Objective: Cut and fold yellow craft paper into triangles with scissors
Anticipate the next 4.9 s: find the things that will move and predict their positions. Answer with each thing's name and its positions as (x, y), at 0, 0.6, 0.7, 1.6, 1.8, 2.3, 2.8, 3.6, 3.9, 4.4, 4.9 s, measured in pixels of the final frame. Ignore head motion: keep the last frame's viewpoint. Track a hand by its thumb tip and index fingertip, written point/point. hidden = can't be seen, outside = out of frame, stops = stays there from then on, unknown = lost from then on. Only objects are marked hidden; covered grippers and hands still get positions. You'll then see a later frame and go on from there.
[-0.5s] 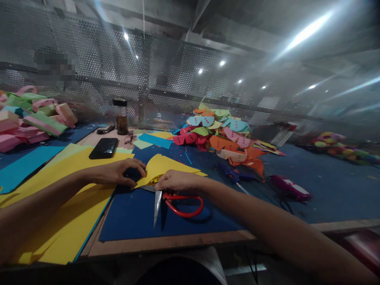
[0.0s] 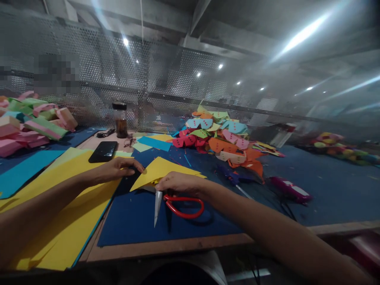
scissors with red and yellow handles: (166, 198) (167, 190) (167, 190) (199, 186) (200, 171) (163, 154) (161, 157) (160, 153) (160, 154) (156, 150) (155, 153)
large yellow paper piece: (161, 170) (159, 167) (159, 166) (156, 164) (158, 164) (156, 166) (161, 172) (160, 169) stops
left hand: (137, 172)/(143, 172) (142, 180)/(148, 172) (143, 180)/(148, 172) (140, 158)/(138, 163) (139, 157)/(136, 162) (144, 161)/(139, 165) (148, 166)/(147, 164) (145, 163)/(135, 159) (148, 165)/(144, 166) (142, 161)/(143, 163) (142, 161)/(143, 163)
right hand: (155, 189)/(164, 194) (157, 182)/(162, 186) (158, 181)/(162, 186) (195, 177)/(194, 186) (196, 164)/(196, 171) (164, 147)/(164, 153) (162, 149)/(165, 156) (163, 147)/(163, 154) (162, 148)/(162, 155) (169, 153)/(167, 150) (164, 156)/(165, 159)

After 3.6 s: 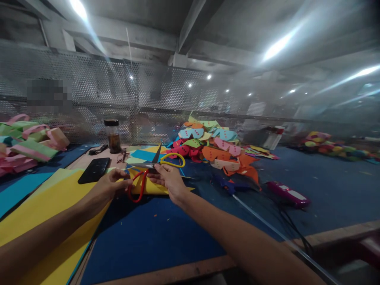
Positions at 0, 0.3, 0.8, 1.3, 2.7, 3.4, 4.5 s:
scissors with red and yellow handles: (151, 169) (150, 169) (147, 165) (146, 168) (158, 175) (156, 175) (161, 186)
large yellow paper piece: (151, 185) (152, 186) (152, 184) (151, 185) (151, 189) (148, 183) (143, 183)
left hand: (135, 180)/(125, 176) (138, 183)/(135, 183) (132, 178)/(133, 180) (132, 178)/(134, 180) (132, 178)/(132, 177) (130, 176)/(127, 171) (128, 172)/(127, 166)
right hand: (153, 162)/(154, 169) (152, 163)/(152, 170) (159, 167)/(158, 164) (155, 171)/(156, 174) (150, 181)/(140, 183) (148, 183)/(146, 188) (149, 188)/(161, 198)

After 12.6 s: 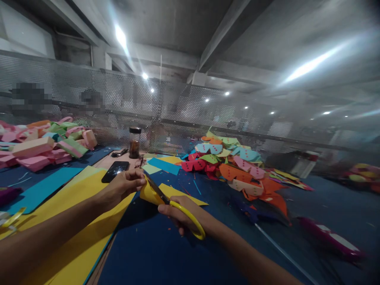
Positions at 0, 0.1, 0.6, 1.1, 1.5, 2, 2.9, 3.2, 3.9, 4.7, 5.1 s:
scissors with red and yellow handles: (169, 203) (169, 203) (168, 203) (168, 205) (167, 205) (166, 205) (179, 170) hidden hidden (170, 169) (170, 169)
large yellow paper piece: (151, 194) (152, 194) (151, 195) (151, 196) (150, 196) (150, 197) (148, 215) (149, 212) (148, 214) (156, 215) (153, 217)
yellow paper triangle: hidden hidden hidden hidden hidden hidden (178, 198) (178, 198) (178, 198) (198, 170) (196, 212)
left hand: (147, 181)/(143, 180) (147, 181)/(144, 180) (148, 181)/(143, 181) (148, 182)/(143, 181) (148, 182)/(144, 181) (148, 183)/(144, 182) (146, 177)/(144, 181) (147, 176)/(144, 182) (145, 175)/(142, 179) (153, 228)/(163, 197) (152, 226)/(162, 201)
right hand: (157, 208)/(170, 214) (157, 207)/(169, 214) (157, 205)/(168, 218) (157, 205)/(168, 220) (156, 205)/(168, 222) (155, 209)/(170, 223) (177, 174)/(182, 172) unknown

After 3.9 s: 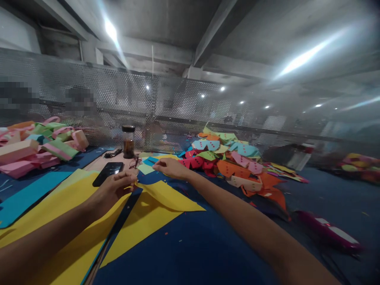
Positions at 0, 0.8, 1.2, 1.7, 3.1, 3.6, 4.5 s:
large yellow paper piece: (142, 219) (153, 219) (150, 222) (148, 219) (132, 247) (133, 246) hidden
yellow paper triangle: (173, 199) (195, 169) (194, 214) (198, 234) (199, 238) stops
left hand: (138, 177)/(135, 182) (149, 233)/(159, 199) (148, 231)/(159, 203) (148, 220)/(156, 204) (144, 201)/(148, 191) (145, 201)/(149, 193) unknown
right hand: (154, 168)/(156, 169) (198, 157)/(203, 166) (206, 219)/(195, 216) (190, 248)/(187, 237) (161, 240)/(162, 218) (164, 232)/(160, 220) (176, 184)/(175, 176)

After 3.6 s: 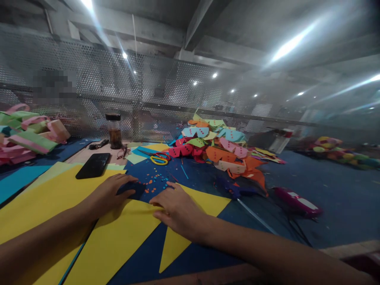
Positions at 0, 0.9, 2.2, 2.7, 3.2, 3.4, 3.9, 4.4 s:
large yellow paper piece: (122, 231) hidden (148, 153) stops
yellow paper triangle: (187, 217) (187, 217) (179, 209) (180, 210) (179, 211) (179, 209) stops
right hand: (154, 215)/(150, 205) (165, 170)/(165, 163) (180, 226)/(174, 210) (179, 222)/(173, 211) (180, 213)/(175, 211) (179, 212)/(177, 211) (179, 204)/(177, 205) (178, 205)/(175, 204)

